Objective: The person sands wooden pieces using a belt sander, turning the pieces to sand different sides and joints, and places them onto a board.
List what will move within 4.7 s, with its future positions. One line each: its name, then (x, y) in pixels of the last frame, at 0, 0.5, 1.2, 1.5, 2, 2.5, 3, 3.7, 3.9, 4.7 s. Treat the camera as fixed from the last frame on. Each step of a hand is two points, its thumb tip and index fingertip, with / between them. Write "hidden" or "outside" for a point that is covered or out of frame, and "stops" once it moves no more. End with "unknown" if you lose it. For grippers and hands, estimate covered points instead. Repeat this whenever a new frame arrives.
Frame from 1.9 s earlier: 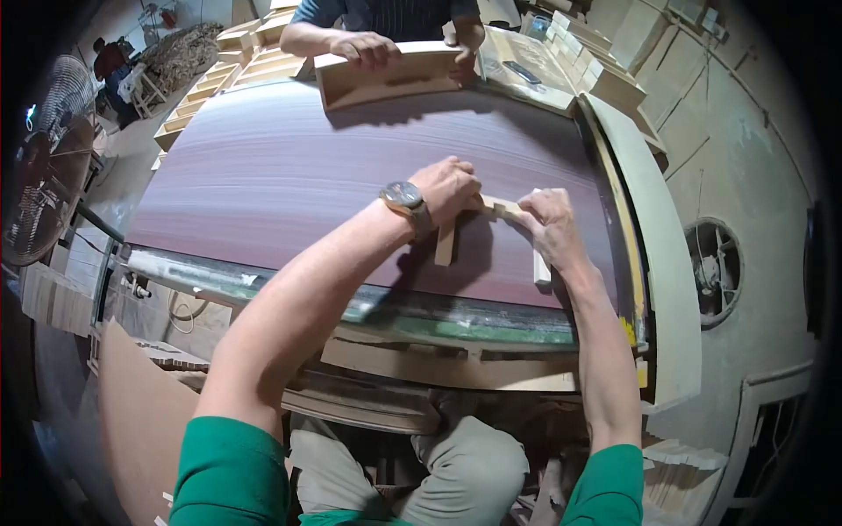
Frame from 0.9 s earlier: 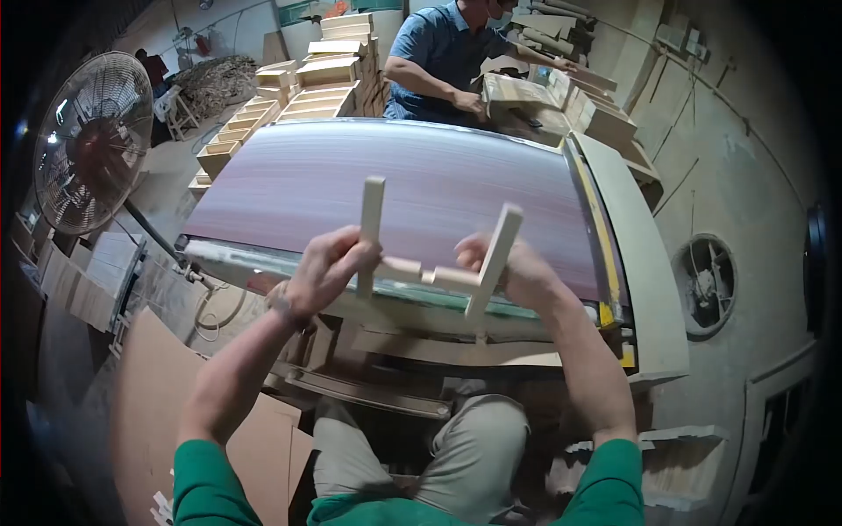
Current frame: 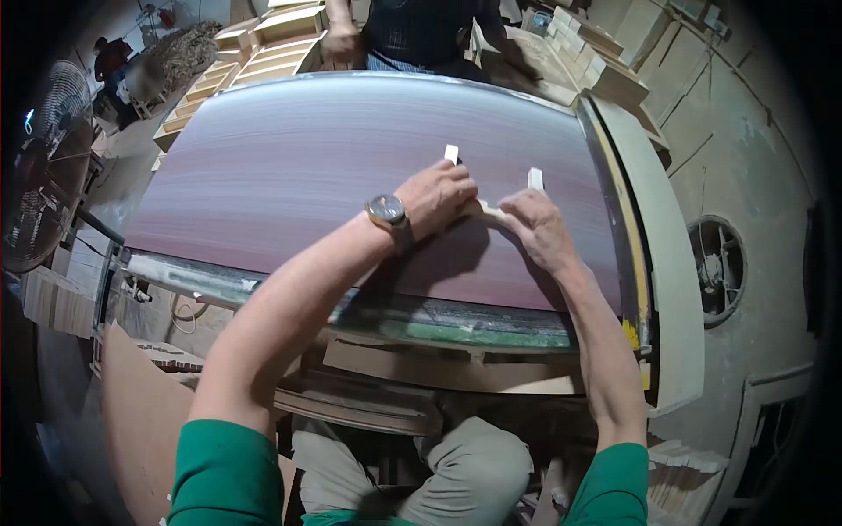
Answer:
H-shaped wooden piece: (489, 210) (292, 242) (518, 252) (501, 229) (277, 238) (400, 359) (516, 219) (251, 227) (211, 310) (626, 520)
left hand: (472, 208)/(468, 202) (271, 238)/(265, 231) (497, 190)/(497, 189) (476, 173)/(476, 175) (234, 190)/(237, 189) (326, 242)/(359, 263) (486, 190)/(471, 212) (209, 196)/(225, 229) (154, 255)/(179, 289) (378, 461)/(355, 463)
right hand: (501, 218)/(504, 210) (313, 238)/(319, 241) (571, 213)/(578, 197) (556, 190)/(547, 187) (303, 206)/(317, 178) (460, 385)/(455, 373) (563, 204)/(557, 234) (287, 207)/(306, 219) (298, 297)/(259, 295) outside

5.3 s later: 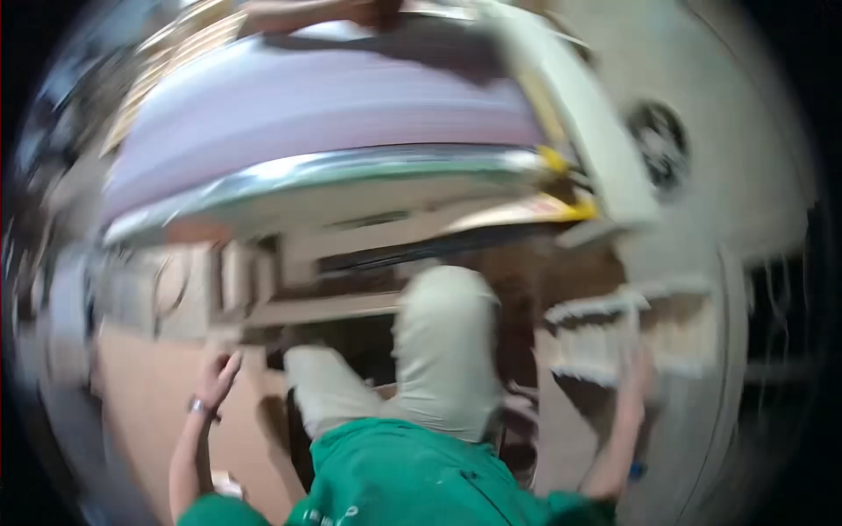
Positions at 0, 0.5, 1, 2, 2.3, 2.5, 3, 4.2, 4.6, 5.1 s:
H-shaped wooden piece: hidden (212, 497) (202, 493) (385, 120) (426, 93) (402, 76) (233, 146) (403, 98) (324, 88) (230, 169)
left hand: (236, 354)/(236, 367) (202, 479)/(199, 479) (198, 497)/(195, 492) (366, 126)/(361, 119) (409, 95)/(405, 98) (382, 76)/(381, 79) (214, 156)/(218, 150) (389, 95)/(383, 92) (308, 90)/(304, 90) (203, 128)/(189, 131)
right hand: (628, 346)/(632, 343) (570, 292)/(581, 283) (506, 269)/(516, 252) (406, 125)/(405, 115) (439, 97)/(441, 91) (414, 78)/(416, 73) (254, 140)/(256, 139) (417, 100)/(411, 92) (337, 89)/(332, 86) (258, 151)/(251, 151)

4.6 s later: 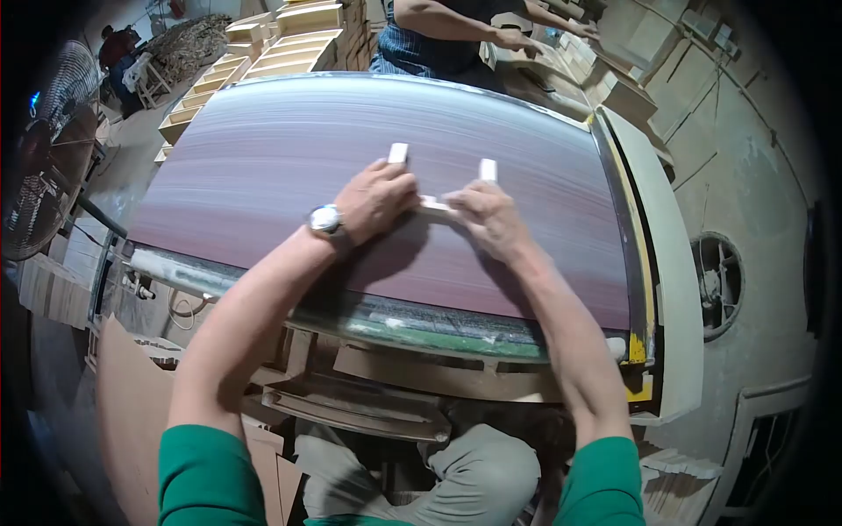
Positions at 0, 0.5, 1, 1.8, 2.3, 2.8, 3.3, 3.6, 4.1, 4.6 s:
H-shaped wooden piece: (435, 206) (299, 314) (535, 263) (274, 258) (431, 351) (534, 238) (367, 192) (233, 277) (476, 456) outside
left hand: (414, 201)/(409, 198) (267, 234)/(246, 217) (520, 184)/(516, 181) (218, 202)/(226, 191) (316, 230)/(348, 237) (513, 179)/(489, 220) (318, 148)/(315, 183) (176, 228)/(195, 266) (414, 433)/(422, 437) outside
right hand: (450, 213)/(446, 205) (347, 322)/(337, 320) (582, 227)/(580, 219) (314, 230)/(329, 189) (485, 376)/(487, 365) (580, 218)/(572, 250) (410, 171)/(412, 195) (276, 273)/(295, 266) (646, 425)/(549, 445) outside

